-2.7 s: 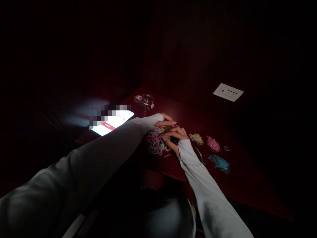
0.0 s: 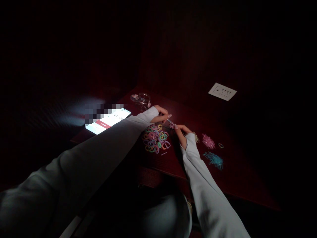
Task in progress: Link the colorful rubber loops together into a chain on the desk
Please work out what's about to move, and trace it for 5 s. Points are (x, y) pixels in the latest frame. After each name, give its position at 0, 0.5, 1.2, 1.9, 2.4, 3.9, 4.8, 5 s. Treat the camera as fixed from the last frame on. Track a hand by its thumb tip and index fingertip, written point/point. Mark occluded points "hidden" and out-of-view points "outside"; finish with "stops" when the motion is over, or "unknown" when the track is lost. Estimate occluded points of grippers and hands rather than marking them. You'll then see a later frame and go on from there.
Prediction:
small blue rubber band: (171, 122) (171, 124) (181, 127) (225, 161) hidden hidden hidden hidden
left hand: (174, 116)/(162, 123) (174, 121)/(163, 127) (173, 118)/(163, 125) (171, 120)/(162, 126) (172, 116)/(163, 124) (171, 123)/(164, 126) (164, 105)/(160, 113) (165, 107)/(160, 114)
right hand: (173, 125)/(170, 128) (170, 127)/(170, 128) (181, 127)/(180, 130) (228, 157)/(225, 158) (209, 130)/(198, 129) (171, 124)/(171, 126) (157, 135)/(157, 132) (158, 134)/(158, 132)

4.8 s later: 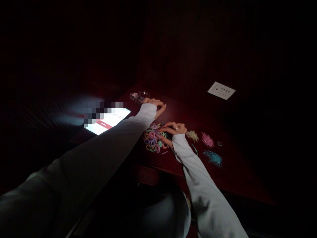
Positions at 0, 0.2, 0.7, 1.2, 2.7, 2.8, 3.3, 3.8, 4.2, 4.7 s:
small pink rubber band: hidden hidden hidden hidden (159, 130) (161, 128) (174, 121) stops
left hand: (164, 104)/(161, 112) (165, 106)/(160, 113) (166, 109)/(161, 115) (166, 109)/(160, 115) (166, 110)/(161, 116) (168, 110)/(163, 117) (176, 116)/(170, 128) (176, 119)/(166, 126) stops
right hand: (158, 134)/(157, 131) (159, 133)/(158, 131) (166, 125)/(166, 127) (167, 123)/(167, 124) (158, 127)/(158, 129) (161, 125)/(161, 127) (174, 119)/(173, 121) stops

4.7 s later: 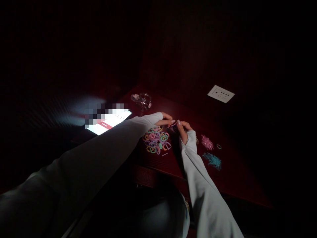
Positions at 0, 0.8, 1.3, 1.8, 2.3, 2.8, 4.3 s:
small pink rubber band: (175, 123) (212, 137) hidden hidden hidden hidden hidden
right hand: (177, 121)/(174, 124) (210, 131)/(212, 139) (195, 131)/(195, 133) (168, 139)/(170, 138) (171, 138)/(171, 140) (168, 141)/(169, 141) (211, 135)/(212, 145)

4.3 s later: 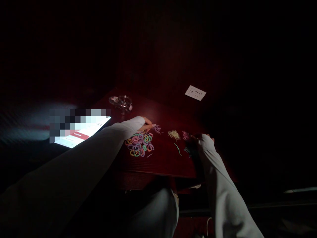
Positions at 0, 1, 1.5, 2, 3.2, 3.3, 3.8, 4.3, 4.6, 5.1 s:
left hand: (155, 126)/(146, 132) (152, 119)/(145, 125) (154, 120)/(144, 125) (153, 115)/(148, 126) (148, 110)/(143, 121) stops

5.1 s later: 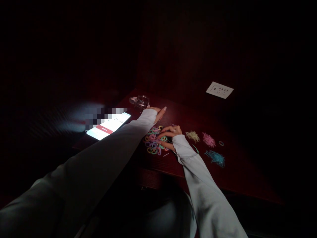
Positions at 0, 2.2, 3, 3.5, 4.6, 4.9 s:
left hand: (165, 108)/(159, 120) (169, 115)/(161, 124) (170, 114)/(160, 127) (170, 115)/(160, 127) stops
right hand: (157, 141)/(156, 138) (180, 123)/(175, 132) (172, 125)/(170, 136) unknown

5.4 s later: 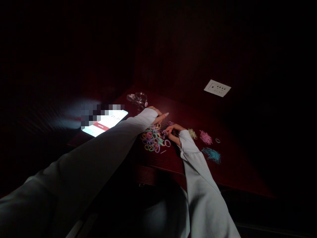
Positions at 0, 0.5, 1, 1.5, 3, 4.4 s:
small purple rubber band: (166, 132) (170, 126) (171, 127) (169, 127) (168, 126) (173, 121)
left hand: (168, 114)/(157, 124) (173, 123)/(161, 127) (172, 125)/(165, 131) (171, 123)/(162, 127) (171, 118)/(162, 122) (170, 120)/(163, 123)
right hand: (164, 132)/(164, 131) (167, 128)/(167, 128) (167, 128)/(166, 128) (167, 126)/(168, 128) (164, 128)/(167, 131) (174, 123)/(175, 124)

